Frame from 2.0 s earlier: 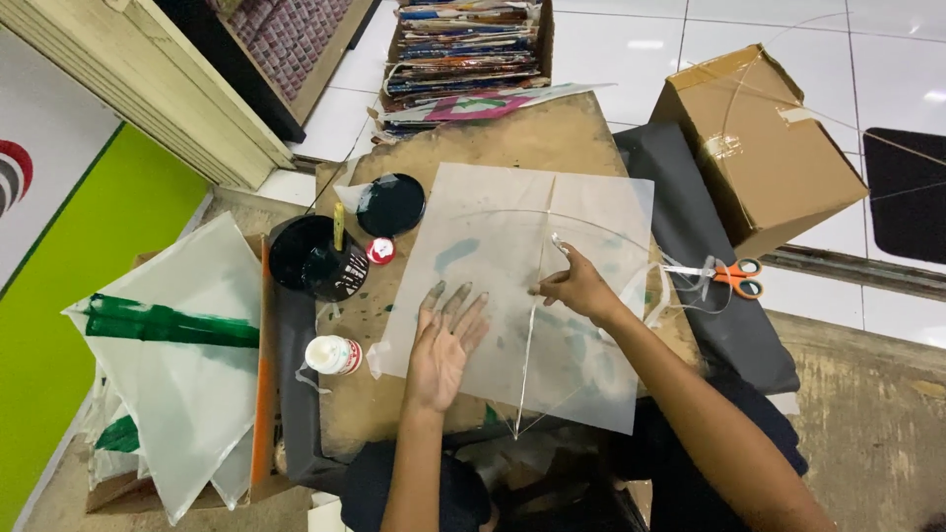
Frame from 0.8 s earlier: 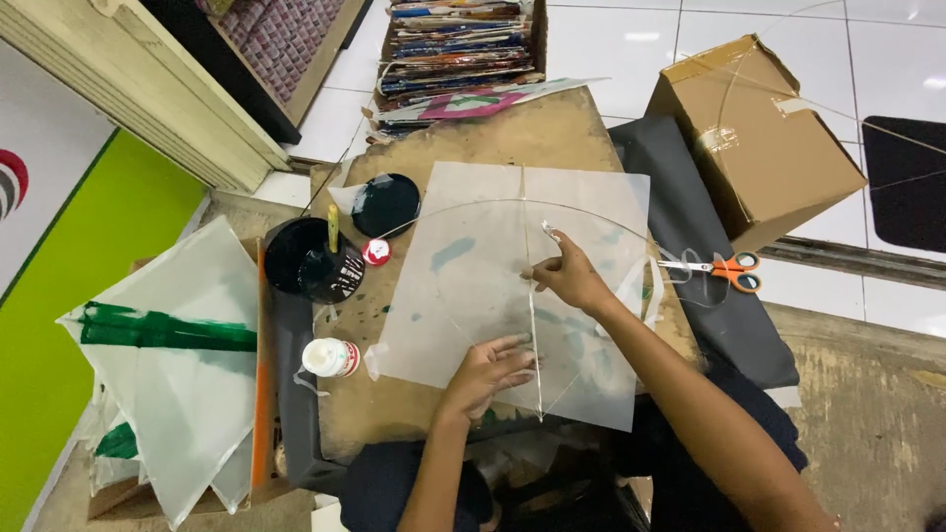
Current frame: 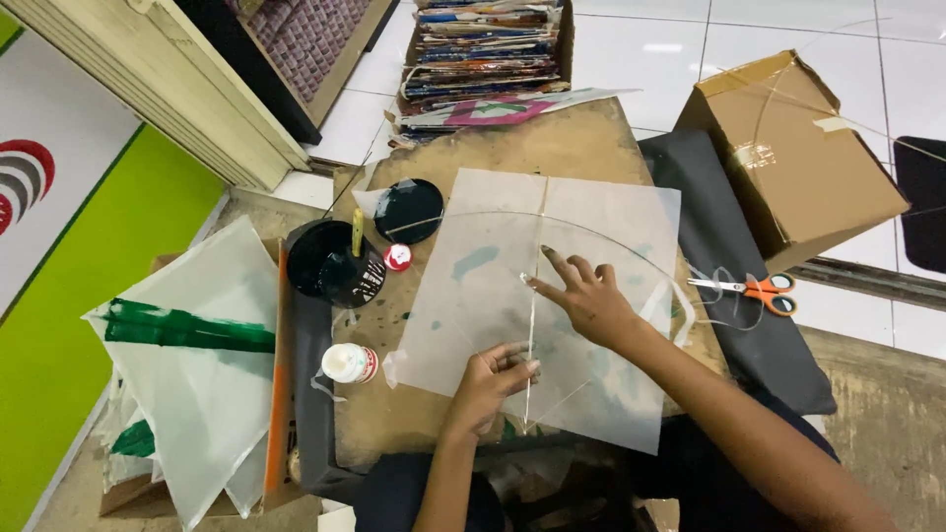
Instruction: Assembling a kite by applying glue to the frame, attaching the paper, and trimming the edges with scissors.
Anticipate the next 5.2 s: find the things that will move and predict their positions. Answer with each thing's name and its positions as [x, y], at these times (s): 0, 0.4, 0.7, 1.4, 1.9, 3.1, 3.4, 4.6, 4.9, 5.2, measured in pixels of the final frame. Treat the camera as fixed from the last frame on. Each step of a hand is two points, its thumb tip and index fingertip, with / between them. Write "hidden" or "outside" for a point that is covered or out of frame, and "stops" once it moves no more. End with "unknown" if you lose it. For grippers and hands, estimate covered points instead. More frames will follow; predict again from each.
left hand: [539, 362]/[534, 347] [533, 358]/[527, 344] [538, 357]/[530, 342] [543, 362]/[533, 344] [541, 363]/[532, 343] [536, 338]/[544, 342] [540, 342]/[542, 343] [551, 355]/[547, 361] [555, 358]/[552, 363] [559, 363]/[556, 366]
right hand: [577, 297]/[534, 283] [579, 273]/[544, 257] [580, 302]/[547, 299] [572, 284]/[539, 264] [569, 316]/[527, 315] [576, 287]/[539, 284] [582, 273]/[545, 268] [558, 279]/[530, 252] [570, 286]/[539, 269] [567, 251]/[545, 234]

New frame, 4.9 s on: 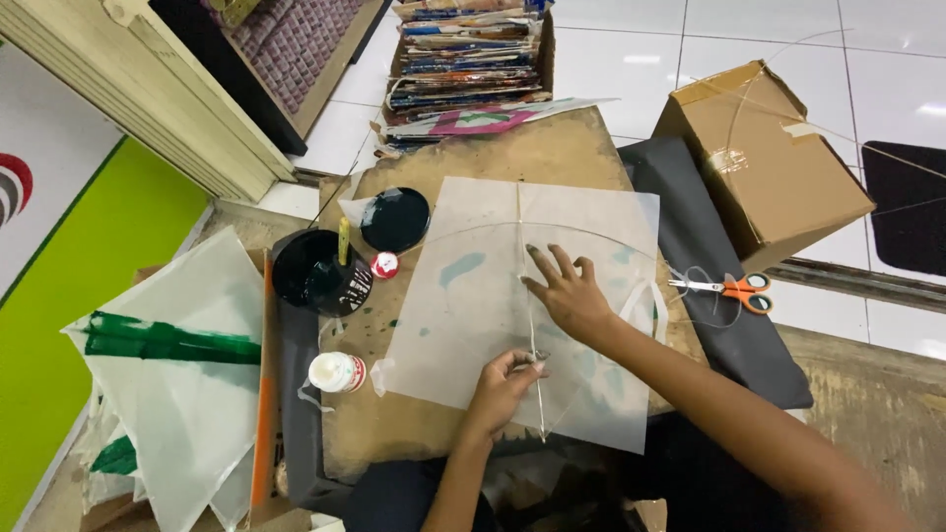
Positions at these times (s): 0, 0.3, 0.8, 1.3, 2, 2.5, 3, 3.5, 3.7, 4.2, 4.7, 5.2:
small white glue jar with red label: [337, 372] [337, 372] [337, 372] [337, 372] [337, 372] [331, 374] [354, 365] [418, 349] [415, 354] [408, 355] [406, 356] [391, 360]
left hand: [541, 363]/[538, 368] [544, 368]/[542, 371] [539, 362]/[537, 366] [527, 346]/[492, 340] [411, 350]/[395, 336] [345, 378]/[301, 366] [368, 368]/[334, 348] [430, 365]/[402, 337] [431, 370]/[398, 339] [424, 369]/[386, 341] [423, 373]/[385, 345] [410, 372]/[369, 347]
right hand: [554, 292]/[524, 276] [551, 258]/[529, 242] [559, 261]/[527, 247] [592, 280]/[572, 261] [532, 297]/[518, 276] [393, 341]/[375, 322] [383, 374]/[361, 361] [449, 370]/[433, 358] [438, 368]/[426, 350] [415, 369]/[402, 350] [418, 371]/[404, 347] [404, 369]/[388, 346]

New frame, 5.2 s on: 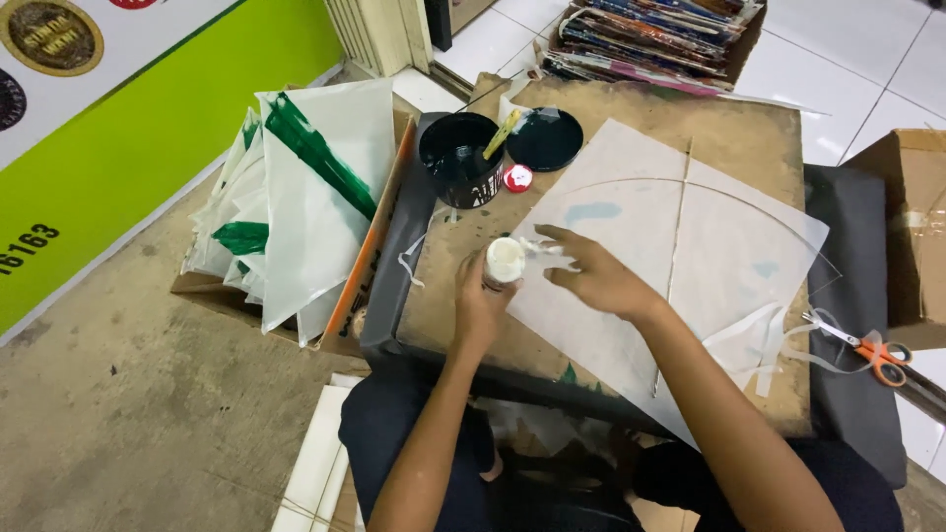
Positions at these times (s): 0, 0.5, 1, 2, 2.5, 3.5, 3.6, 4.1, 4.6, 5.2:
bamboo kite frame with string: [674, 259] [674, 259] [674, 259] [702, 272] [698, 290] [658, 300] [657, 298] [656, 305] [675, 309] [680, 314]
small white glue jar with red label: [504, 263] [454, 256] stops
left hand: [519, 281]/[489, 241] [482, 259]/[416, 234] [568, 282]/[547, 247] [567, 249]/[582, 262] [551, 263]/[583, 263] [660, 282]/[651, 275] [658, 281]/[651, 274] [667, 294]/[661, 285] [685, 314]/[680, 303] [686, 320]/[685, 308]
right hand: [543, 269]/[528, 244] [609, 275]/[593, 237] [676, 299]/[711, 258] [714, 303]/[759, 267] [695, 332]/[755, 269] [670, 355]/[710, 275] [667, 350]/[706, 276] [686, 263]/[685, 228] [719, 224]/[724, 196] [727, 237]/[743, 205]

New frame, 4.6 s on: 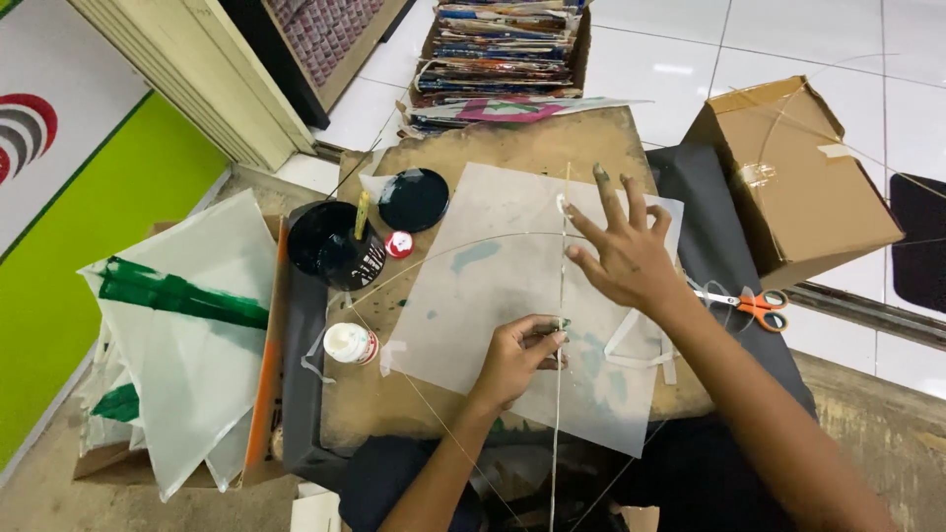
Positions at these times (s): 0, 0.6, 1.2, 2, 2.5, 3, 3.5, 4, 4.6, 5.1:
bamboo kite frame with string: [560, 332] [566, 336] [569, 338] [570, 340] [558, 332] [562, 333] [548, 321] [541, 307] [552, 255] [569, 259]
left hand: [567, 337]/[565, 324] [570, 341]/[570, 328] [573, 344]/[573, 331] [573, 344]/[575, 332] [561, 335]/[561, 319] [564, 337]/[565, 323] [550, 325]/[551, 313] [539, 287]/[542, 274] [545, 232]/[542, 215] [571, 245]/[557, 232]
right hand: [565, 246]/[567, 216] [571, 259]/[580, 222] [575, 221]/[595, 180] [578, 223]/[592, 183] [556, 316]/[557, 264] [567, 293]/[568, 250] [586, 300]/[589, 264] [695, 305]/[696, 280] outside [602, 347]/[623, 289]

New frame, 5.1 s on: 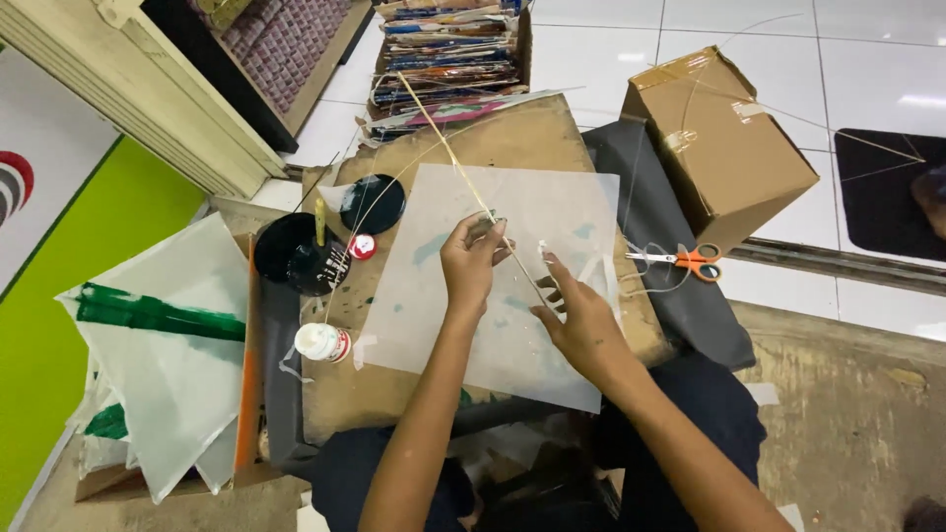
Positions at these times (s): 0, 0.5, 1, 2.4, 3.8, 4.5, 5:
bamboo kite frame with string: [503, 236] [503, 246] [498, 263] [496, 273] [501, 279] stops
left hand: [503, 224]/[492, 214] [486, 227]/[486, 221] [398, 281]/[385, 265] [388, 308]/[384, 286] [390, 323]/[391, 294] [385, 331]/[389, 304] [390, 331]/[393, 306]
right hand: [540, 312]/[549, 256] [538, 306]/[556, 257] [536, 321]/[554, 273] [530, 329]/[538, 287] [550, 335]/[540, 302] stops

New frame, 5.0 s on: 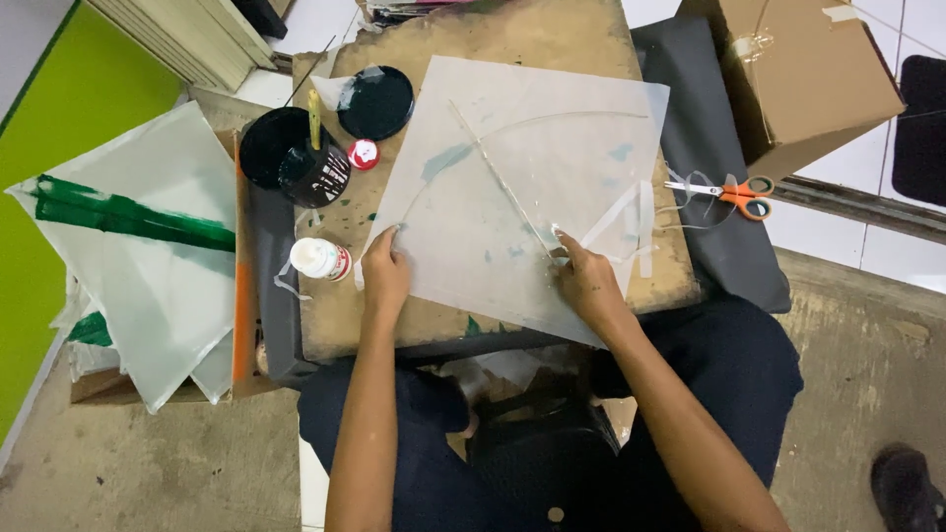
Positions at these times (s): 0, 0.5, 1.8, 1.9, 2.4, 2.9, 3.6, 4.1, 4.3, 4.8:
bamboo kite frame with string: [517, 210] [517, 207] [517, 212] [517, 212] [519, 217] [521, 217] [504, 191] stops
left hand: [393, 252]/[397, 225] [393, 252]/[394, 223] [400, 252]/[396, 225] [402, 250]/[395, 221] [428, 236]/[430, 206] [444, 185]/[446, 160] [441, 124]/[446, 110] [439, 123]/[448, 111] [439, 125]/[448, 111] [444, 115]/[447, 109]
right hand: [562, 273]/[556, 236] [563, 272]/[558, 236] [558, 274]/[561, 233] [559, 274]/[564, 232] [545, 270]/[553, 229] [514, 205]/[519, 154] [443, 123]/[449, 73] [445, 135]/[439, 106] [447, 149]/[443, 115] [477, 167]/[472, 120]

